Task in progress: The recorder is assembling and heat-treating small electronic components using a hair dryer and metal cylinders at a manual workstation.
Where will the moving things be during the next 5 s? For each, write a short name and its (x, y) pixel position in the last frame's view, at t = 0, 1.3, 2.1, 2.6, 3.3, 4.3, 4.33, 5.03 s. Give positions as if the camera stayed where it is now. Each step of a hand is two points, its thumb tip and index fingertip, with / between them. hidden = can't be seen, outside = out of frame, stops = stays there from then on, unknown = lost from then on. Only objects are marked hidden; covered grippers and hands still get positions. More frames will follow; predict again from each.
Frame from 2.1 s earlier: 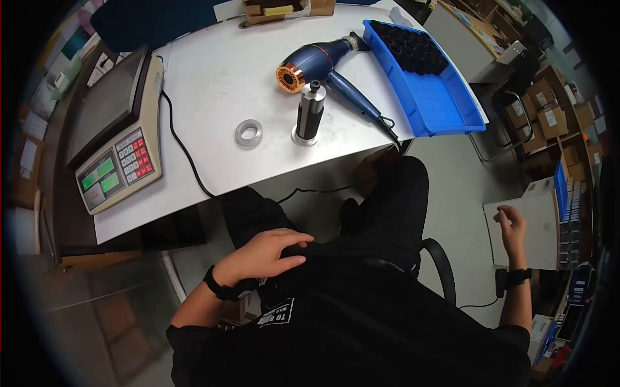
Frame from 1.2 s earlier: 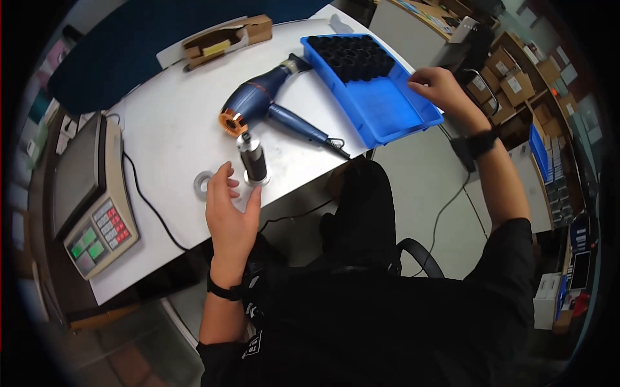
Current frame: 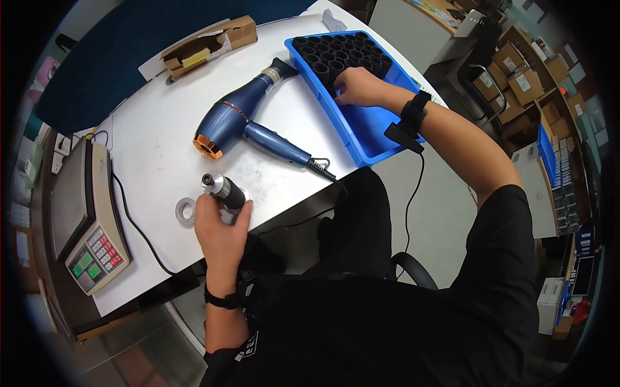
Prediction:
black plastic split ring: hidden (350, 97) (294, 229) (287, 244) (291, 241) (282, 235) (281, 234) (275, 232)
left hand: (248, 204)/(225, 202) (250, 204)/(225, 185) (313, 238)/(288, 202) (300, 250)/(291, 224) (300, 246)/(291, 231) (293, 246)/(277, 215) (293, 246)/(276, 215) (282, 248)/(264, 231)
right hand: (337, 101)/(337, 87) (353, 107)/(356, 93) (301, 239)/(286, 222) (292, 254)/(283, 245) (291, 249)/(278, 234) (284, 248)/(267, 230) (284, 248)/(266, 230) (276, 244)/(266, 225)

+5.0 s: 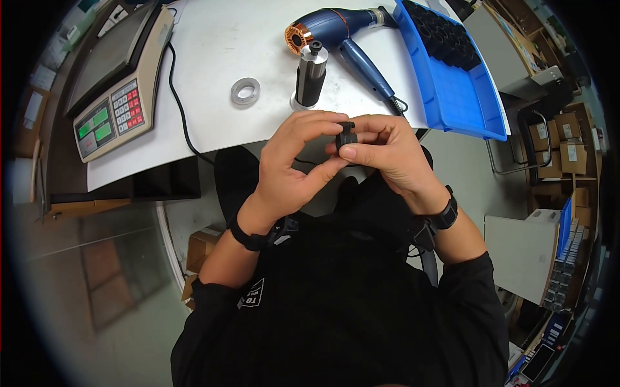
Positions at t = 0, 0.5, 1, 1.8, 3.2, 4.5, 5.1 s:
black plastic split ring: (346, 138) (344, 142) (343, 147) (349, 152) (354, 143) (347, 151) (344, 148)
left hand: (344, 160)/(341, 129) (342, 165)/(338, 131) (345, 168)/(341, 127) (350, 174)/(345, 132) (333, 162)/(350, 125) (352, 171)/(342, 131) (342, 169)/(340, 141)
right hand: (343, 150)/(333, 132) (340, 154)/(332, 144) (347, 155)/(329, 144) (363, 162)/(330, 147) (349, 157)/(341, 133) (354, 159)/(329, 146) (342, 161)/(330, 140)

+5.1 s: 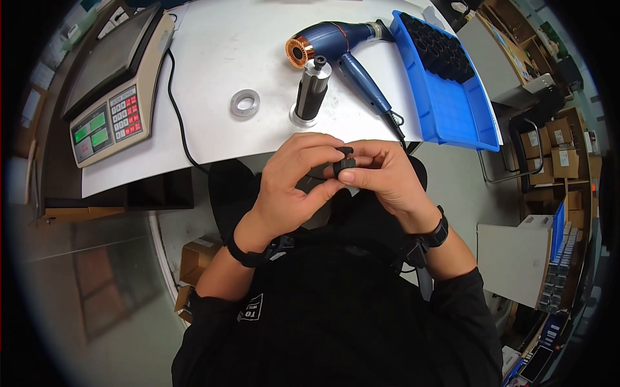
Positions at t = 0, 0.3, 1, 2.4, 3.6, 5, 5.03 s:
black plastic split ring: (344, 163) (342, 158) (360, 70) (335, 69) (328, 80) hidden hidden
black and silver metal cylinder: (311, 95) (311, 95) (314, 91) (321, 93) (323, 93) stops
left hand: (341, 183)/(341, 156) (337, 177)/(334, 150) (326, 103)/(307, 72) (329, 107)/(315, 79) (330, 111)/(316, 84) (327, 115)/(311, 79) (327, 115)/(312, 79)
right hand: (342, 175)/(329, 154) (338, 172)/(329, 152) (360, 93)/(352, 55) (346, 83)/(330, 60) (335, 100)/(319, 72) (364, 118)/(367, 107) (374, 123)/(377, 118)

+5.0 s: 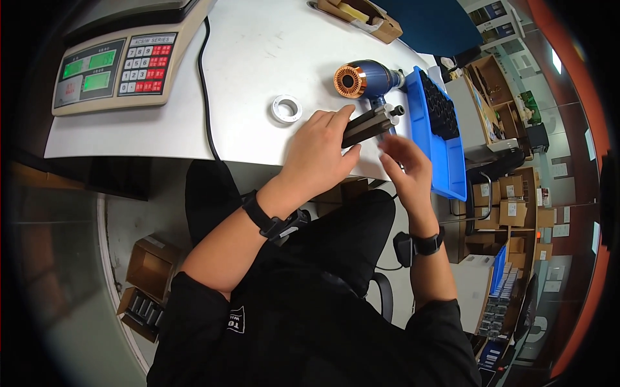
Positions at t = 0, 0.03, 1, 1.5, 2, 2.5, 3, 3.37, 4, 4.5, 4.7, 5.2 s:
left hand: (353, 145)/(350, 109) (353, 146)/(350, 109) (348, 148)/(348, 115) (331, 240)/(333, 237) (237, 227)/(246, 224) (240, 218)/(245, 211) (291, 254)/(290, 252) (297, 247)/(298, 254) (318, 256)/(315, 261) (321, 270)/(316, 273) (323, 273)/(318, 275) (325, 273)/(321, 280)
right hand: (380, 156)/(383, 147) (385, 162)/(386, 158) (369, 257)/(355, 256) (344, 309)/(340, 312) (333, 314)/(326, 315) (330, 316)/(321, 315) (334, 306)/(324, 304) (375, 310)/(371, 304) (378, 299)/(389, 293) (376, 299)/(384, 291) (378, 297)/(385, 290) (380, 293)/(387, 283)

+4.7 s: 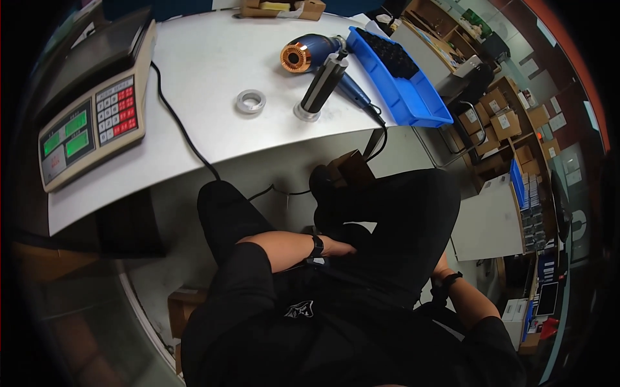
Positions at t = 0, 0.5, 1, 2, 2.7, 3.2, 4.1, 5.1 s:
left hand: (355, 252)/(352, 257) (356, 251)/(356, 260) (357, 253)/(359, 265) (356, 245)/(362, 255) (329, 231)/(341, 236) (312, 241)/(325, 242) (311, 256)/(328, 254) (312, 229)/(308, 233)

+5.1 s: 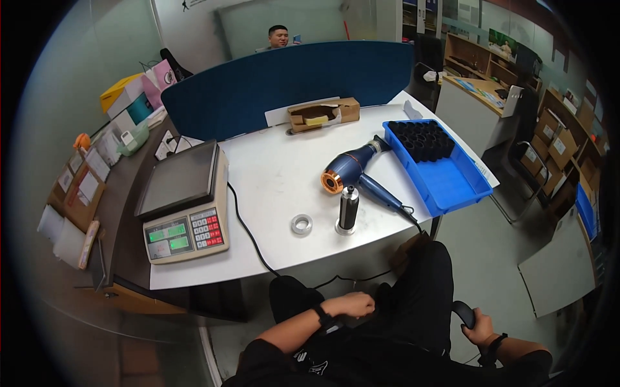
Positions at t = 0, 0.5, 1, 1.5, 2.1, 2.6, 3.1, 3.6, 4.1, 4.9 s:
black plastic split ring: hidden hidden hidden hidden (353, 195) (355, 193) (356, 195) (356, 198) (356, 197) (363, 185)
left hand: (373, 309)/(370, 312) (324, 322)/(336, 313) (323, 257)/(320, 239) (350, 232)/(335, 211) (353, 229)/(338, 214) (354, 230)/(341, 224) stops
right hand: (465, 326)/(473, 315) (459, 329)/(470, 318) (453, 277)/(461, 279) (418, 244)/(420, 245) (362, 202)/(354, 180) (356, 201)/(351, 183) (358, 206)/(352, 180) (359, 207)/(353, 181) (361, 203)/(352, 181) (364, 196)/(358, 172)

